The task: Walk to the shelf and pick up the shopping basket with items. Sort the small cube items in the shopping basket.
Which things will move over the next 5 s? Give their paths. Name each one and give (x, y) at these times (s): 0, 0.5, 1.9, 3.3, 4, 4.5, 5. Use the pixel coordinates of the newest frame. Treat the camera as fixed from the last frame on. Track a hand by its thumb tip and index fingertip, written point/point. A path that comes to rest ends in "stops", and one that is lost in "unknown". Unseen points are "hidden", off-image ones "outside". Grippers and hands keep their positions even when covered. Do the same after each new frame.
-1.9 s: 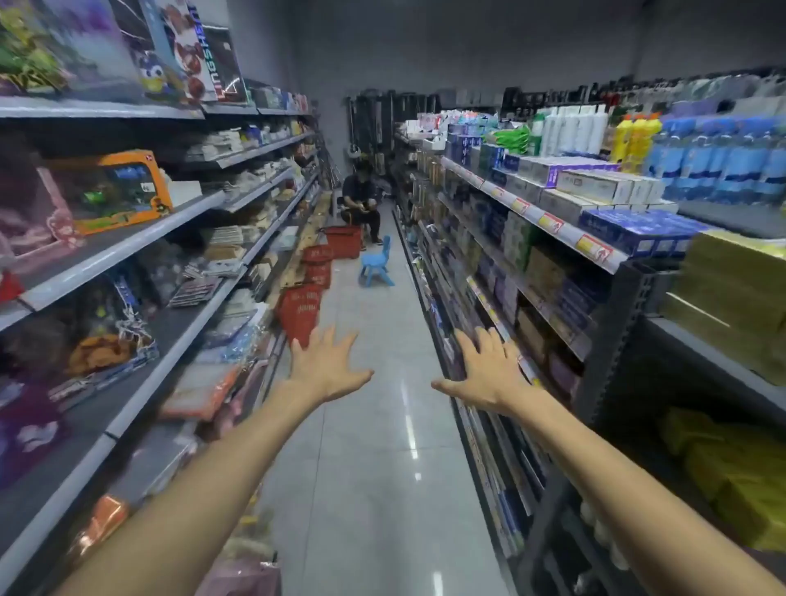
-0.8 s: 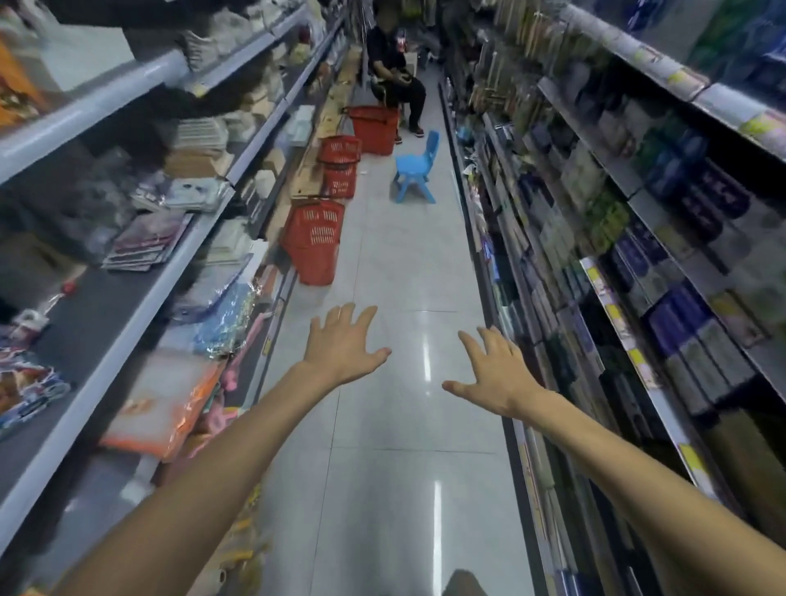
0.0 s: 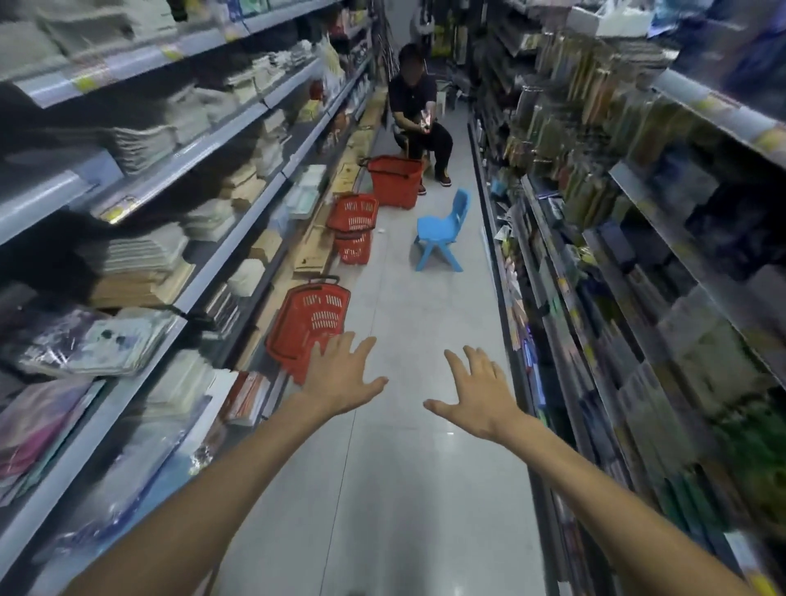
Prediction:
left hand: (385, 377)/(371, 336) (367, 228)/(360, 207) (371, 116)/(368, 109) (339, 137)/(327, 144) (356, 197)/(346, 203) (356, 209)/(346, 208) (364, 199)/(352, 195)
right hand: (426, 396)/(450, 348) (406, 227)/(424, 202) (397, 116)/(401, 105) (348, 131)/(335, 133) (360, 194)/(352, 199) (363, 202)/(351, 202) (372, 194)/(360, 189)

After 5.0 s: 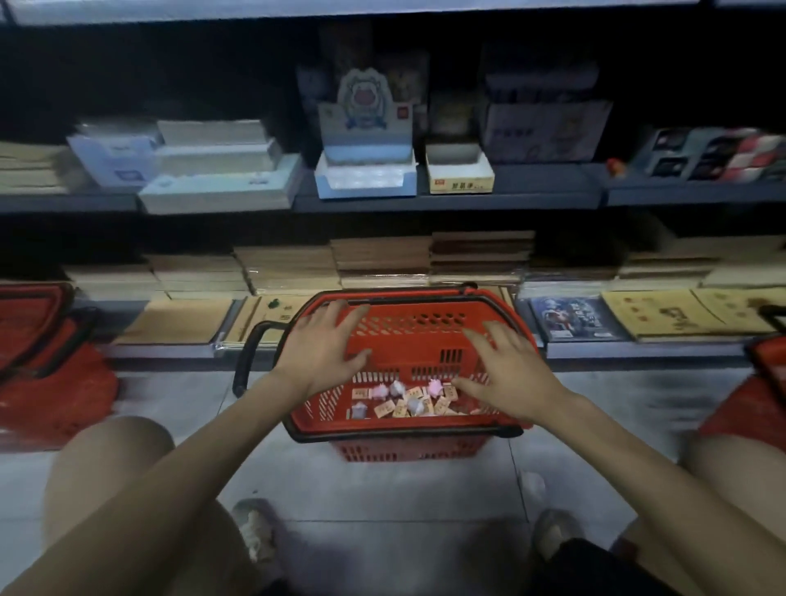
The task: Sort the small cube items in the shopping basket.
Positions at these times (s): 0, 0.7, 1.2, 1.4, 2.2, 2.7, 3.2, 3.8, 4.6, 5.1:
red shopping basket with black handles: (409, 369) (409, 369) (409, 369) (409, 369) (409, 369) (409, 369) (409, 369) (416, 373) (367, 392) (344, 408)
left hand: (375, 350)/(366, 300) (327, 409)/(329, 380) (336, 381)/(336, 366) (336, 392)/(333, 380) (325, 388)/(313, 394) (329, 392)/(320, 388) (330, 405)/(325, 388) (348, 369)/(339, 364) (273, 446)/(268, 436) (244, 471)/(241, 448)
right hand: (452, 380)/(465, 324) (481, 407)/(479, 384) (492, 389)/(493, 374) (463, 388)/(474, 385) (450, 372)/(459, 367) (462, 388)/(463, 369) (483, 420)/(488, 400) (485, 422)/(482, 410) (429, 440)/(446, 430) (412, 448)/(420, 433)

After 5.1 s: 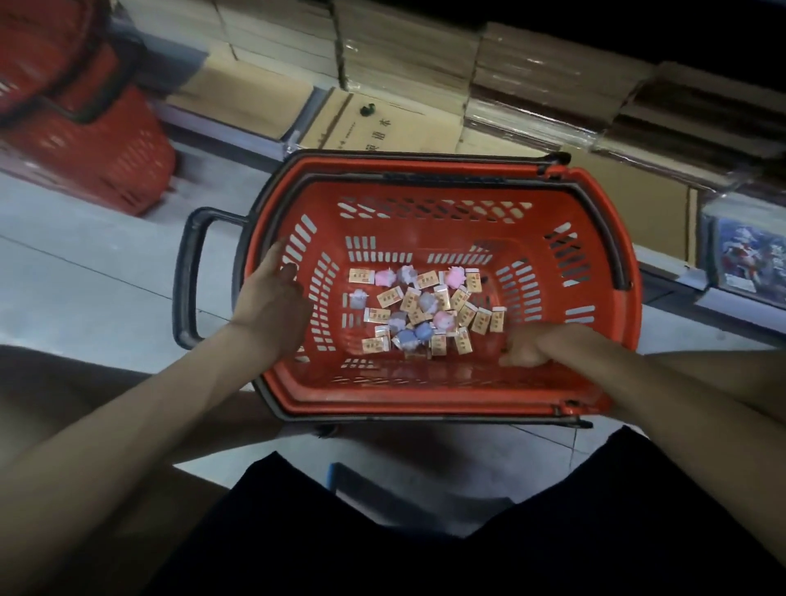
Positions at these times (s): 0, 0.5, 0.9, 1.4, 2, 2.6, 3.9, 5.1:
red shopping basket with black handles: (436, 290) (392, 278) (389, 281) (384, 280) (384, 278) (384, 279) (390, 283) (393, 279)
left hand: (312, 327)/(310, 297) (274, 314)/(264, 302) (269, 317)/(258, 301) (260, 317)/(252, 296) (261, 316)/(248, 307) (243, 273)/(230, 233) (250, 271)/(230, 262) (230, 285)/(226, 248)
right hand: (499, 360)/(507, 341) (449, 335)/(462, 325) (411, 322)/(374, 319) (442, 326)/(459, 331) (419, 309)/(446, 313) (380, 295)/(421, 310) (409, 347)/(384, 341) (381, 335)/(363, 314)

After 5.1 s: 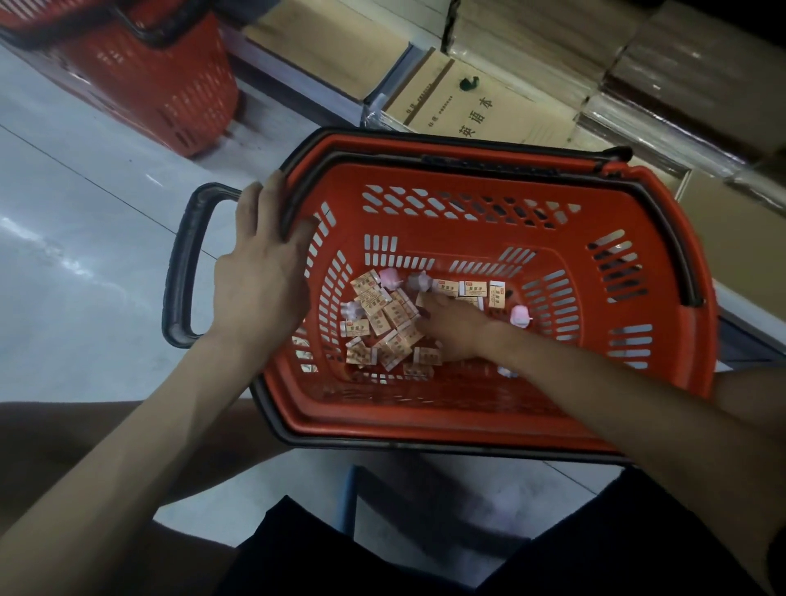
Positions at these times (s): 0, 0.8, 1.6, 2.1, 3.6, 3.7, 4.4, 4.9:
left hand: (297, 274)/(300, 230) (300, 267)/(298, 240) (303, 267)/(303, 243) (309, 260)/(306, 231) (317, 265)/(312, 242) (317, 263)/(312, 243) (315, 263)/(308, 253) (320, 266)/(310, 253)
right hand: (437, 346)/(419, 317) (412, 301)/(386, 273) (504, 347)/(477, 331) (370, 320)/(356, 316) (448, 297)/(483, 293) (433, 290)/(474, 285) (431, 276)/(432, 288) (461, 350)/(451, 340)

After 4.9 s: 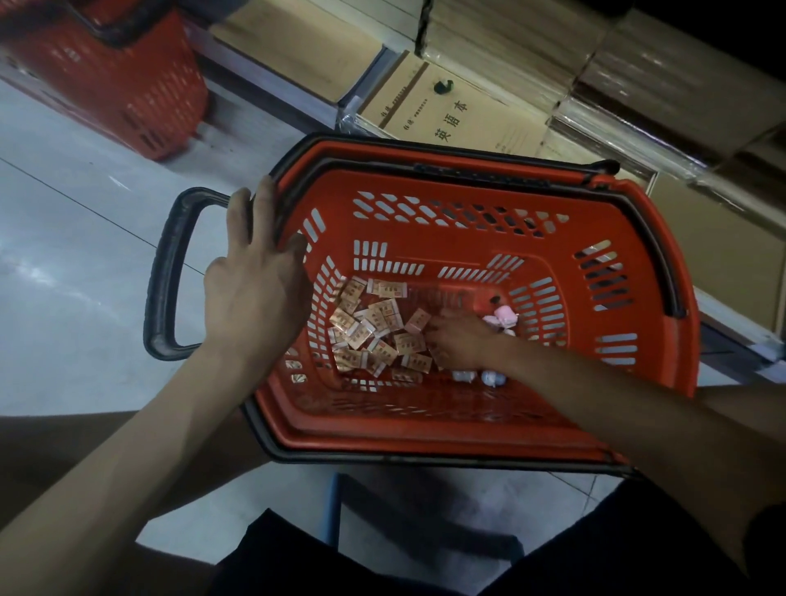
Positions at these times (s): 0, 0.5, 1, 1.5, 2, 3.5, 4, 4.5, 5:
red shopping basket with black handles: (464, 307) (467, 307) (460, 310) (453, 316) (490, 330) (626, 324) (635, 350) (650, 357) (624, 358)
left hand: (295, 275)/(285, 261) (298, 270)/(287, 257) (309, 279)/(292, 256) (296, 279)/(302, 226) (378, 259)/(366, 176) (525, 250)/(558, 166) (531, 290)/(561, 193) (565, 257)/(571, 211) (540, 235)/(586, 159)
right hand: (442, 353)/(431, 343) (430, 363)/(441, 342) (465, 345)/(471, 349) (528, 347)/(532, 342) (634, 359)/(624, 349) (736, 426)/(723, 401) (754, 456)/(736, 431) (684, 418)/(682, 396) (622, 375)/(619, 368)

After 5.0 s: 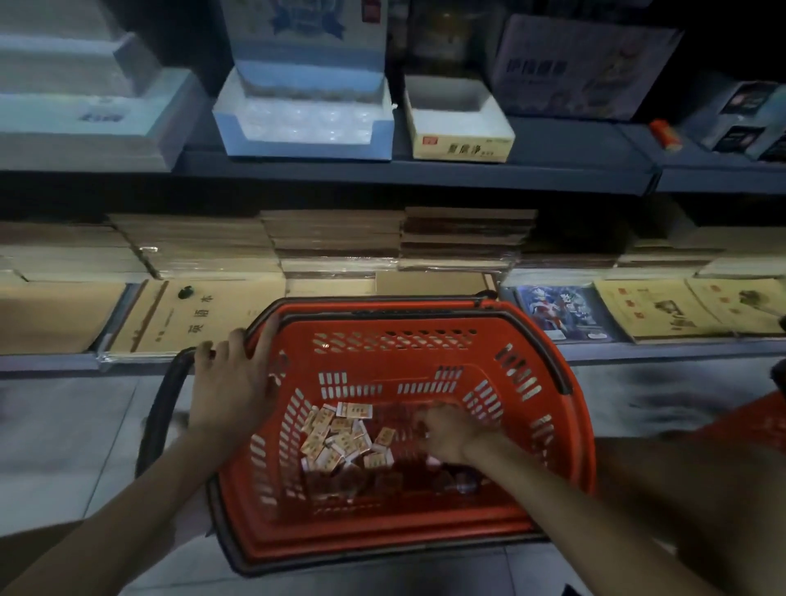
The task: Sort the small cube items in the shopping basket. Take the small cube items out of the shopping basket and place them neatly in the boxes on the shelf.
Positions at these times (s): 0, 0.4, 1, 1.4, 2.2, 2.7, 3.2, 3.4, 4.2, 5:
red shopping basket with black handles: (399, 430) (409, 421) (408, 405) (414, 408) (417, 409) (421, 413) (419, 422) stops
bunch of tan-wrapped rectangular erasers: (343, 440) (343, 440) (332, 450) (329, 452) (327, 455) (326, 455) (364, 408) (385, 354) (387, 334) (384, 352)
left hand: (270, 381)/(262, 318) (276, 374)/(267, 314) (258, 383)/(259, 324) (260, 382)/(265, 322) (265, 379)/(272, 320) (270, 379)/(273, 319) (292, 361)/(283, 321) (320, 327)/(310, 313) (372, 292)/(422, 307) (400, 313)/(414, 317)
right hand: (410, 443)/(414, 435) (366, 450)/(373, 400) (320, 465)/(336, 410) (320, 473)/(329, 438) (324, 482)/(323, 458) (323, 474)/(325, 466) (351, 425)/(349, 404) (373, 359)/(368, 343) (378, 335)/(368, 313) (409, 341)/(373, 261)

